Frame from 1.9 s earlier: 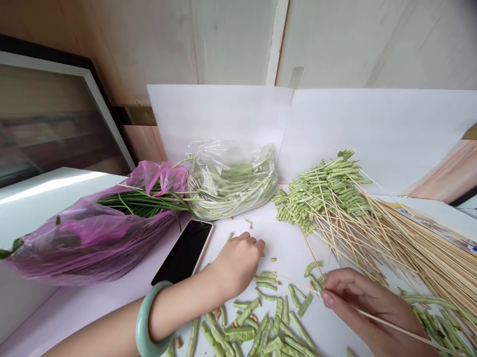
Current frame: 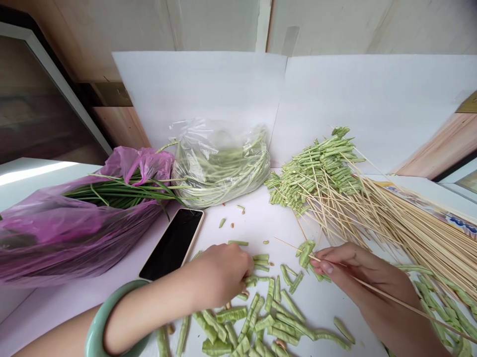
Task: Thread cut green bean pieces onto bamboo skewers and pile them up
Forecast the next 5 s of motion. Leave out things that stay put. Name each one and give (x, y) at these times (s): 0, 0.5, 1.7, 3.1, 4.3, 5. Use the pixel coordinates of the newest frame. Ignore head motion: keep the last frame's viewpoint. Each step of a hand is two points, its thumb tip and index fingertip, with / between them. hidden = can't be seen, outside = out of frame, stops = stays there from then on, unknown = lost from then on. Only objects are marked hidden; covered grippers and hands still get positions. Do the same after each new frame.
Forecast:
bamboo skewer: (367, 286) (358, 295) (346, 307) (335, 313) (377, 299) (353, 311)
cut green bean piece: (306, 255) (307, 267) (306, 272) (302, 274) (324, 255) (310, 277)
cut green bean piece: hidden (258, 234) (301, 269) (299, 270) (320, 252) (305, 273)
cut green bean piece: hidden hidden (268, 242) (296, 267) (316, 249) (301, 270)
left hand: (242, 286)/(242, 293) (279, 251)/(263, 246) (290, 287)/(266, 232) (278, 347)/(288, 255) (240, 278)/(249, 289) (279, 247)/(274, 238)
right hand: (320, 258)/(325, 267) (324, 274)/(333, 286) (318, 286)/(324, 300) (318, 292)/(316, 304) (341, 269)/(343, 278) (326, 293)/(338, 306)

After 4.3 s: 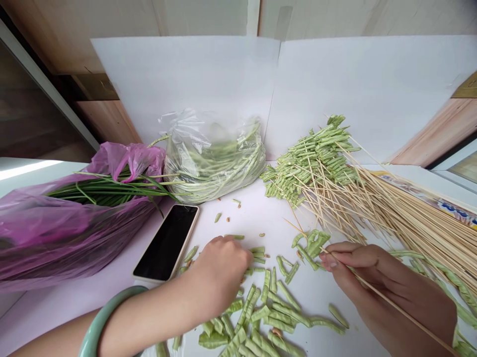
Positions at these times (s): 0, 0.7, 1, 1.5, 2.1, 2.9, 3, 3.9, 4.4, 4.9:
bamboo skewer: (370, 286) (346, 298) (344, 302) (341, 301) (333, 301) (319, 308) (318, 308) (362, 284) (358, 283) (357, 283)
cut green bean piece: (318, 245) (304, 267) (303, 269) (301, 268) (299, 270) (294, 276) (294, 277) (312, 248) stops
cut green bean piece: (314, 242) (299, 263) (299, 265) (297, 264) (296, 266) (290, 273) (290, 273) (306, 244) stops
cut green bean piece: (310, 239) (295, 260) (295, 261) (294, 261) (292, 264) (287, 268) (287, 268) (301, 241) stops
cut green bean piece: hidden (258, 230) (259, 230) (259, 228) (258, 229) (266, 242) (267, 244) (295, 239) stops
left hand: (235, 271)/(245, 281) (272, 239)/(268, 230) (269, 239)/(266, 229) (265, 237)/(267, 227) (264, 240)/(267, 226) (264, 254)/(277, 234) (265, 256)/(279, 237) (236, 267)/(253, 264) (251, 306)/(254, 307) (251, 302)/(259, 326)
right hand: (334, 258)/(337, 267) (320, 282)/(331, 294) (320, 288)/(329, 298) (317, 287)/(325, 297) (320, 293)/(325, 302) unknown

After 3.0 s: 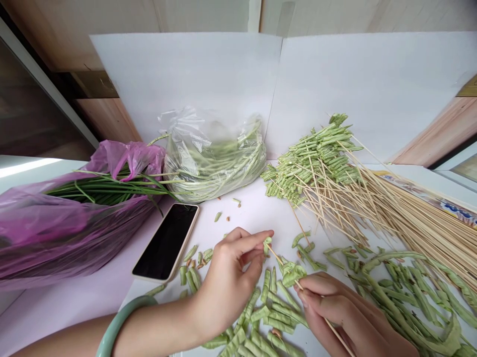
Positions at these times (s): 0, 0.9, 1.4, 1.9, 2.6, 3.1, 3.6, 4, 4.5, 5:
bamboo skewer: (319, 310) (365, 286) (360, 285) (360, 285) (362, 289) (345, 296) (344, 297) (335, 301) stops
cut green bean piece: (294, 278) (313, 249) (309, 249) (309, 249) (313, 253) (297, 263) (297, 264) (294, 268) stops
cut green bean piece: (291, 274) (307, 244) (304, 244) (304, 244) (307, 249) (291, 259) (291, 260) (288, 264) (287, 262) (288, 259)
cut green bean piece: (288, 269) (302, 241) (299, 241) (299, 241) (302, 246) (286, 255) (286, 256) (284, 260) (284, 258) (285, 255)
cut green bean piece: (268, 244) (296, 239) (294, 241) (293, 241) (295, 243) (281, 253) (281, 255) (279, 258) (279, 255) (280, 253)
cut green bean piece: hidden hidden hidden hidden (252, 226) (257, 228) (258, 229) (261, 238) (267, 241) (266, 237)
left hand: (265, 257)/(279, 237) (236, 267)/(253, 264) (250, 306)/(253, 307) (250, 303)/(258, 327) (256, 238)/(253, 231) (260, 244)/(256, 223) (261, 243)/(259, 228) (258, 252)/(266, 237) (264, 264)/(273, 239) (262, 257)/(271, 234)
right hand: (314, 298)/(306, 314) (323, 257)/(330, 267) (324, 259)/(331, 270) (324, 261)/(329, 269) (331, 268)/(336, 278) (313, 279)/(326, 292) (314, 278)/(323, 289) (309, 284)/(313, 296) (311, 288)/(311, 293) (312, 287)/(309, 289)

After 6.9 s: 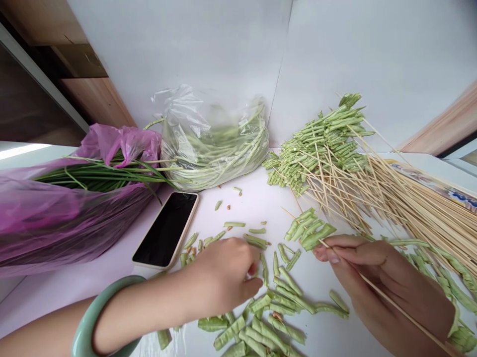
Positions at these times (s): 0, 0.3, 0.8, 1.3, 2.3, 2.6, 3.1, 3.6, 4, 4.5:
bamboo skewer: (365, 279) (362, 279) (349, 295) (342, 297) (365, 281) (369, 277) (356, 288) (341, 286) (342, 285) (357, 279)
cut green bean piece: (317, 237) (315, 240) (305, 259) (301, 264) (318, 243) (321, 239) (308, 256) (299, 255) (299, 255) (302, 249)
cut green bean piece: (311, 232) (309, 234) (299, 253) (296, 258) (312, 238) (315, 235) (302, 251) (294, 251) (293, 250) (295, 245)
cut green bean piece: (306, 228) (304, 230) (294, 248) (291, 253) (307, 234) (309, 231) (296, 247) (289, 247) (288, 246) (289, 242)
cut green bean piece: (300, 225) (298, 227) (288, 246) (286, 249) (302, 232) (304, 229) (291, 244) (283, 243) stops
cut green bean piece: (294, 223) (293, 225) (281, 245) (280, 247) (297, 229) (299, 227) (286, 241) (279, 241) (279, 239) (279, 236)
cut green bean piece: hidden hidden (259, 220) (261, 222) (292, 224) (294, 222) (281, 236) (274, 237) (274, 236) (274, 233)
cut green bean piece: hidden hidden hidden hidden hidden hidden (262, 220) (264, 225) (268, 230) (270, 230)
left hand: (255, 278)/(252, 281) (252, 272)/(256, 279) (269, 233)/(262, 223) (270, 234)/(264, 224) (256, 253)/(274, 240) (259, 260)/(269, 272) (267, 233)/(264, 224) (270, 236)/(270, 226) (273, 242)/(276, 227) (279, 250)/(287, 235)
right hand: (334, 257)/(339, 266) (336, 258)/(336, 266) (328, 281)/(323, 281) (328, 277)/(323, 288) (336, 260)/(335, 267) (337, 252)/(341, 259) (326, 269)/(335, 280) (317, 268)/(320, 278) (319, 269)/(321, 280) (319, 256)/(326, 269)

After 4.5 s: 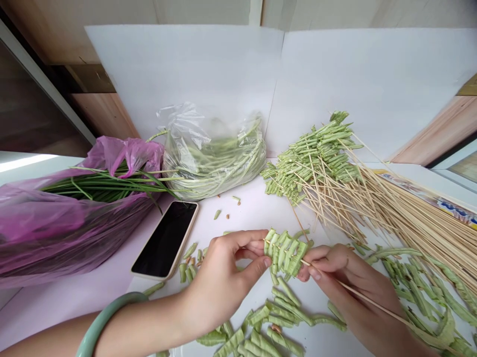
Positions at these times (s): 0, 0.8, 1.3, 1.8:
bamboo skewer: (349, 288) (367, 290) (368, 229) (397, 172)
cut green bean piece: (298, 259) (292, 262) (269, 213) (321, 142)
cut green bean piece: (291, 255) (285, 258) (262, 212) (312, 142)
cut green bean piece: (285, 252) (278, 255) (256, 213) (304, 142)
cut green bean piece: (280, 249) (272, 251) (250, 214) (297, 142)
cut green bean piece: (276, 246) (267, 245) (245, 209) (292, 142)
cut green bean piece: (271, 243) (264, 243) (242, 206) (289, 142)
cut green bean piece: (268, 240) (260, 242) (234, 210) (284, 143)
left hand: (276, 259)/(284, 245) (275, 249)/(247, 229) (250, 217)/(222, 204) (240, 204)/(223, 181)
right hand: (314, 265)/(321, 278) (314, 269)/(315, 275) outside outside

